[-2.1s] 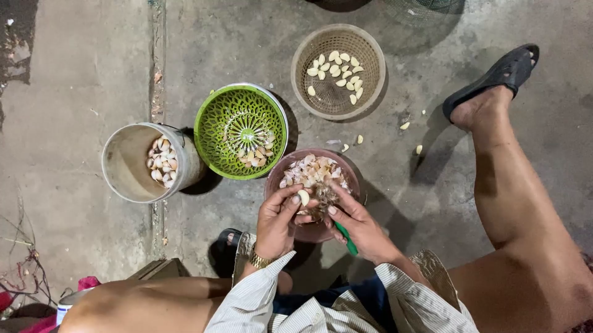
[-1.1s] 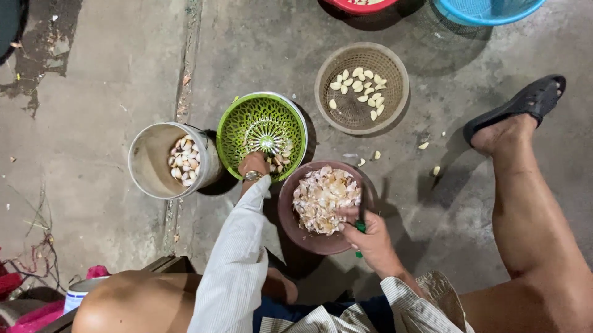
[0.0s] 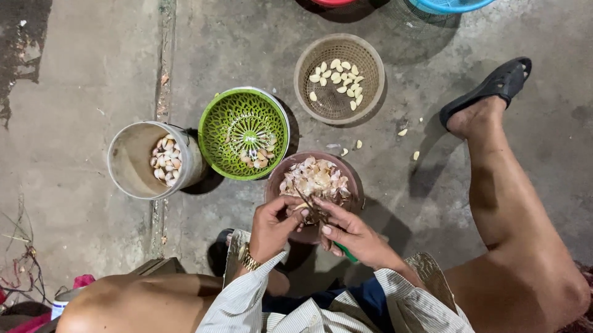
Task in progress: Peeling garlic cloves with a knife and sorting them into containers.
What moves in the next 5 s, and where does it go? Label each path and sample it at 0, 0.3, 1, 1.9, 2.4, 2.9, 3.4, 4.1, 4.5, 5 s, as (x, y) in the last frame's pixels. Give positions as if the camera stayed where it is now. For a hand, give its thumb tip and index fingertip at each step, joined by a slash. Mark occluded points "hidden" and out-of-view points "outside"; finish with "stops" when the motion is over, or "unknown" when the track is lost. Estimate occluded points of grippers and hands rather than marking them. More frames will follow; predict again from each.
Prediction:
garlic clove: (302, 208) (307, 209) (305, 210) (303, 202) (310, 201) (307, 206) (310, 206) (296, 196) (309, 203) (305, 200)
left hand: (305, 208)/(303, 199) (301, 206)/(304, 206) (306, 209)/(307, 206) (302, 202)/(307, 188) (308, 207)/(310, 200) (307, 206)/(305, 206) (311, 209)/(308, 212) (292, 198)/(294, 184) (310, 209)/(304, 196) (304, 203)/(302, 188)
right hand: (323, 229)/(314, 202) (324, 226)/(313, 202) (323, 225)/(312, 200) (328, 223)/(321, 194) (329, 224)/(320, 199) (323, 228)/(314, 200) (322, 219)/(317, 199) (333, 230)/(328, 203) (322, 228)/(314, 199) (327, 216)/(320, 192)

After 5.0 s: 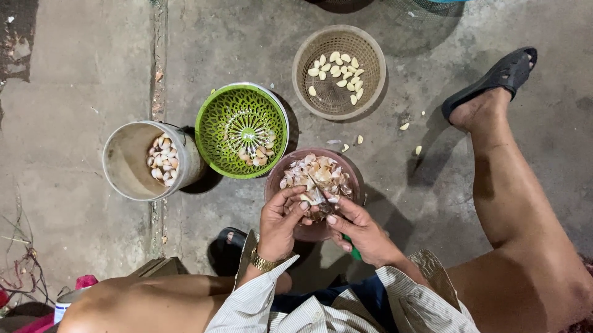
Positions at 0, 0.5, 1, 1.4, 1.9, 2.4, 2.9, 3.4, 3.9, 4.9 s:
green-handled knife: (334, 216) (336, 213) (341, 207) (345, 207) (330, 217) (330, 217) (335, 207) (350, 203) (337, 201) (332, 210)
garlic clove: (307, 200) (309, 199) (305, 202) (287, 186) (308, 194) (311, 197) (307, 191) (321, 99) hidden hidden
left hand: (306, 203)/(304, 188) (305, 204)/(304, 189) (301, 203)/(301, 191) (282, 193)/(278, 185) (305, 200)/(298, 194) (304, 197)/(301, 200) (299, 190)/(300, 190) (272, 109)/(269, 110) (264, 150)/(264, 148) (293, 181)/(294, 172)
right hand: (329, 217)/(321, 192) (330, 213)/(324, 186) (335, 206)/(332, 180) (339, 210)/(336, 181) (325, 219)/(320, 191) (325, 221)/(320, 191) (331, 203)/(328, 184) (335, 193)/(340, 213) (325, 209)/(324, 208) (333, 208)/(323, 190)

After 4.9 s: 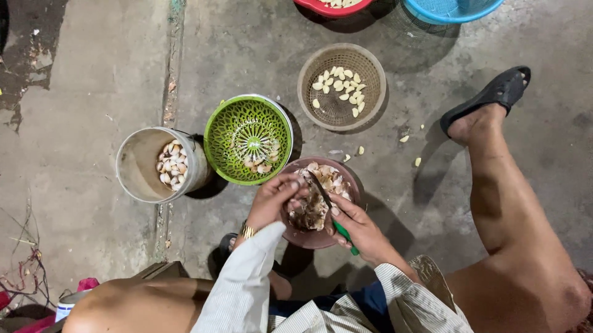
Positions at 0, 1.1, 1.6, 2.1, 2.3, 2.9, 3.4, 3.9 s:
green-handled knife: (334, 214) (322, 220) (330, 221) (329, 225) (333, 223) stops
garlic clove: (298, 188) (304, 211) (313, 209) (307, 207) (306, 201) (311, 206) (309, 204) (316, 204)
left hand: (296, 185)/(297, 177) (307, 212)/(300, 204) (311, 212)/(306, 206) (311, 213)/(306, 201) (301, 203)/(299, 192) (310, 212)/(305, 196) stops
right hand: (335, 211)/(325, 194) (322, 229)/(314, 206) (328, 222)/(321, 205) (324, 221)/(317, 203) (330, 218)/(325, 201) (326, 232)/(319, 201) (328, 225)/(320, 205) (329, 217)/(324, 196)

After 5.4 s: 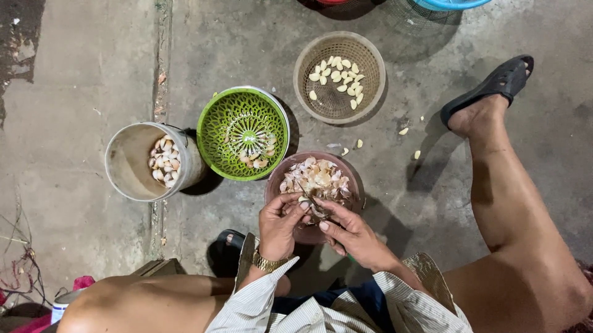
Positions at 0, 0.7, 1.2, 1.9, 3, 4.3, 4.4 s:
green-handled knife: (322, 216) (335, 212) (335, 214) (326, 218) (333, 214) (336, 213) (338, 216)
garlic clove: (305, 201) (304, 199) (302, 199) (314, 215) (302, 201) (305, 208) (304, 209)
left hand: (305, 205)/(300, 195) (303, 205)/(300, 191) (304, 205)/(300, 189) (318, 214)/(309, 210) (302, 202)/(299, 192) (299, 207)/(302, 195) (298, 207)/(302, 191)
right hand: (321, 223)/(313, 200) (331, 215)/(327, 193) (334, 216)/(328, 192) (326, 230)/(316, 206) (332, 219)/(325, 194) (335, 217)/(330, 191) (334, 221)/(329, 190)

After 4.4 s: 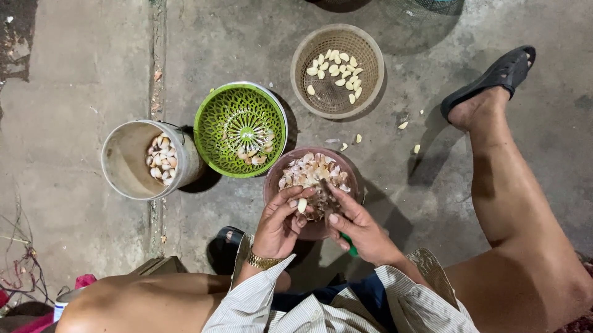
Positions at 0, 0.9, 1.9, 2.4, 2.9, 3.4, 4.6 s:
green-handled knife: (336, 213) (349, 202) (328, 206) (326, 215) (318, 218) (324, 229) (323, 221)
garlic clove: (302, 205) (321, 112) (332, 102) stops
garlic clove: hidden hidden (264, 136) (300, 193) (303, 211) (306, 209) (306, 203)
left hand: (296, 204)/(300, 188) (301, 121)/(296, 114) (262, 134)/(261, 127) (302, 197)/(301, 190) (301, 210)/(298, 207) (306, 213)/(305, 213) (302, 208)/(298, 198)
right hand: (332, 217)/(327, 186) (341, 187)/(334, 205) (321, 207)/(319, 182) (326, 214)/(318, 194) (320, 232)/(311, 206) (317, 221)/(311, 203) (323, 226)/(314, 201)

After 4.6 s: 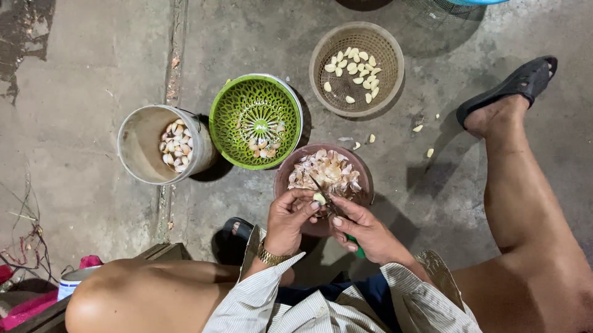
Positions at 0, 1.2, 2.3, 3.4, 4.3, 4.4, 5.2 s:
green-handled knife: (336, 216) (347, 202) (333, 201) (345, 228) (340, 218) (341, 215) (346, 221)
garlic clove: (319, 198) (313, 194) (335, 94) stops
garlic clove: hidden hidden hidden (321, 199) (323, 203) (321, 200) (305, 184)
left hand: (316, 202)/(312, 192) (314, 197)/(312, 184) (263, 148)/(264, 145) (318, 205)/(317, 195) (323, 204)/(320, 201) (319, 205)/(318, 197) (296, 188)/(302, 172)
right hand: (336, 221)/(328, 196) (344, 201)/(343, 175) (326, 208)/(327, 183) (341, 223)/(331, 197) (336, 217)/(329, 197) (338, 218)/(331, 196) (339, 217)/(334, 183)

